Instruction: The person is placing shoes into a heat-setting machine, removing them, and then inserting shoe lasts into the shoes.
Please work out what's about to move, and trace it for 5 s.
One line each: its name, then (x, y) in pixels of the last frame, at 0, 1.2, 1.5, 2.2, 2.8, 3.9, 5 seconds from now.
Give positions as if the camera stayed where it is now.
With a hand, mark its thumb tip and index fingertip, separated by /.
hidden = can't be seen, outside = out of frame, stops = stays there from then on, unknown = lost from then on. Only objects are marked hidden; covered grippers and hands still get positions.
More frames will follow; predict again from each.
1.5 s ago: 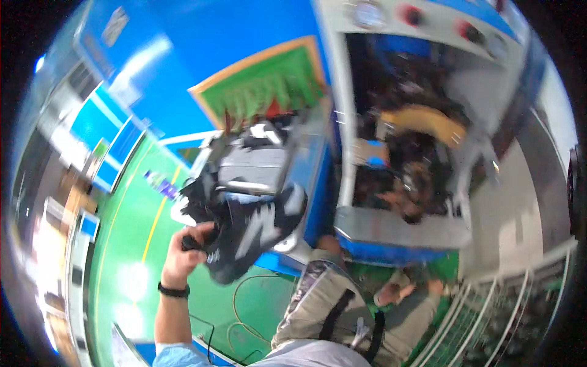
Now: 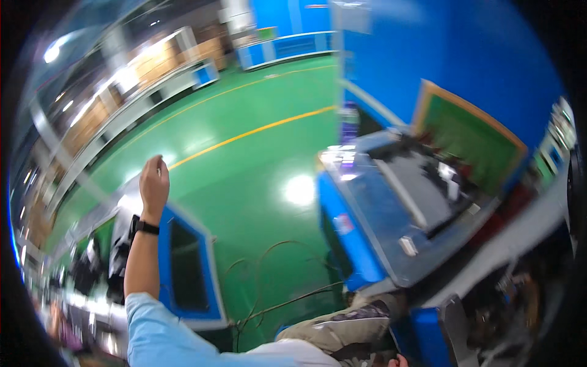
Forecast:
black and white sneaker: (444, 179) (444, 257) (434, 360) outside (512, 340) outside (370, 359)
green shoe last: hidden hidden hidden (495, 357) hidden (519, 329) outside
left hand: (162, 164)/(160, 157) (397, 301)/(408, 253) outside/(422, 337) (447, 337)/(438, 350) outside/(395, 366) outside (382, 327)/(385, 326)
right hand: (395, 359)/(400, 355) (409, 346)/(444, 330) outside/(465, 361) outside (520, 318)/(541, 302) outside outside

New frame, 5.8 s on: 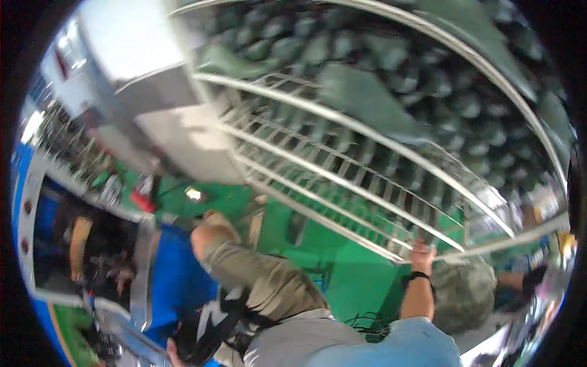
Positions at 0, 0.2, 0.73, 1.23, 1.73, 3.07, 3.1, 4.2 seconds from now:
black and white sneaker: (211, 326) (221, 325) outside outside stops
black and white sneaker: (105, 352) (105, 352) (105, 352) (105, 352) (116, 360) (191, 310) (193, 311) (96, 240)
left hand: (177, 340)/(180, 324) (178, 344)/(190, 334) outside outside (119, 366)/(116, 364) (195, 332)/(185, 312) (202, 335)/(189, 314) (124, 284)/(129, 284)
right hand: (436, 241)/(426, 239) (436, 234)/(434, 234) (300, 210)/(300, 212) (226, 233)/(231, 228) (208, 246)/(206, 242) (199, 312)/(182, 285) (200, 310)/(185, 285) (84, 248)/(69, 225)

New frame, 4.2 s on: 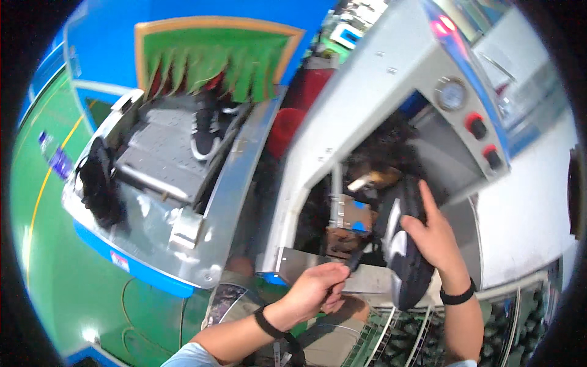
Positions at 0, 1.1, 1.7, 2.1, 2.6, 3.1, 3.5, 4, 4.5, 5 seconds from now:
black and white sneaker: (97, 183) (97, 183) (97, 183) (97, 183) (97, 183) (97, 183) (76, 242) hidden hidden hidden
black and white sneaker: (405, 243) (340, 353) (306, 330) (342, 340) (321, 357) (115, 193) (105, 267) hidden hidden hidden
black and white sneaker: (205, 128) (205, 128) (205, 128) (205, 128) (205, 128) (205, 128) (205, 128) (205, 128) (205, 128) (192, 130)
green shoe last: hidden (391, 251) (383, 329) outside hidden hidden hidden hidden hidden hidden
left hand: (346, 271)/(346, 280) (329, 327)/(332, 334) (280, 318)/(287, 312) (329, 342)/(328, 332) (279, 365)/(281, 347) (104, 220)/(97, 204) (107, 298)/(92, 292) unknown
right hand: (408, 226)/(424, 185) outside/(376, 332) outside/(402, 351) outside outside (372, 354)/(368, 350) (365, 312)/(362, 312) (327, 307)/(325, 303) (358, 329)/(356, 326) (359, 324)/(357, 321)

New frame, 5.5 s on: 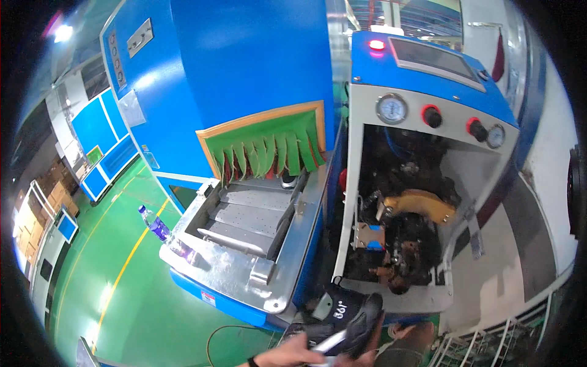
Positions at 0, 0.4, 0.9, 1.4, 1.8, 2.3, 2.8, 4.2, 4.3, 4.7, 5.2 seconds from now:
black and white sneaker: (344, 323) (379, 349) (415, 341) (443, 254) (436, 253) (432, 258) outside (372, 354) (372, 356) (345, 350) hidden
green shoe last: (323, 307) (359, 309) (407, 307) (407, 282) (406, 258) (403, 223) (411, 273) (493, 345) (498, 347) (489, 341) hidden
left hand: (316, 343)/(322, 335) (357, 350)/(345, 341) (349, 358)/(353, 360) (354, 346)/(354, 355) (349, 347)/(349, 353) (366, 345)/(373, 350) (354, 349)/(356, 366) (338, 309)/(341, 306) (344, 314)/(344, 307) (314, 317)/(313, 298) (186, 262)/(188, 246)
right hand: (339, 358)/(369, 321) outside/(397, 349) (432, 342)/(441, 309) (424, 237)/(441, 197) (421, 229)/(439, 191) (424, 271)/(457, 223) outside/(419, 324) (487, 343)/(497, 351) (497, 343)/(505, 351) (490, 347)/(499, 343) (437, 364)/(441, 357)

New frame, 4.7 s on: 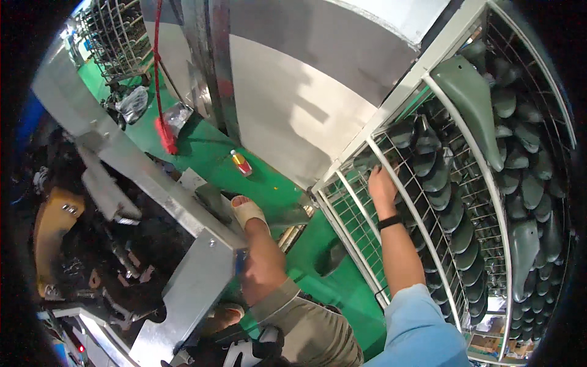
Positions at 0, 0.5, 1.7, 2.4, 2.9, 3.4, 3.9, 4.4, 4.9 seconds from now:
black and white sneaker: hidden hidden hidden outside outside (99, 299) (107, 248) (119, 267) (172, 320)
right hand: (378, 168)/(385, 155) (331, 270)/(326, 258) (253, 319)/(251, 311) outside outside/(167, 336) (62, 321)/(31, 224) unknown

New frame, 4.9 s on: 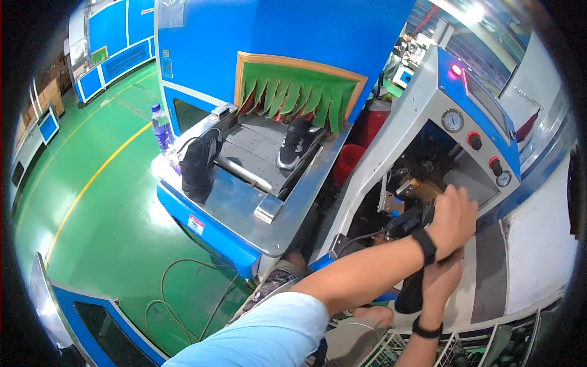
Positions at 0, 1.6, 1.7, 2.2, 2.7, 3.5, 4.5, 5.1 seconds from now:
black and white sneaker: (200, 163) (200, 163) (200, 163) (200, 163) (200, 163) (60, 333) hidden hidden
black and white sneaker: (417, 275) (337, 314) (337, 305) (243, 260) (219, 163) (77, 335) hidden hidden
black and white sneaker: (294, 145) (294, 145) (294, 145) (294, 145) (294, 145) (294, 145) (295, 139) (313, 239)
left hand: (466, 226)/(463, 215) (312, 319)/(318, 304) (311, 322)/(314, 309) (194, 247)/(194, 231) (203, 182)/(193, 174) unknown
right hand: (429, 252)/(452, 243) outside outside (399, 364)/(400, 363) (391, 330)/(393, 326) unknown

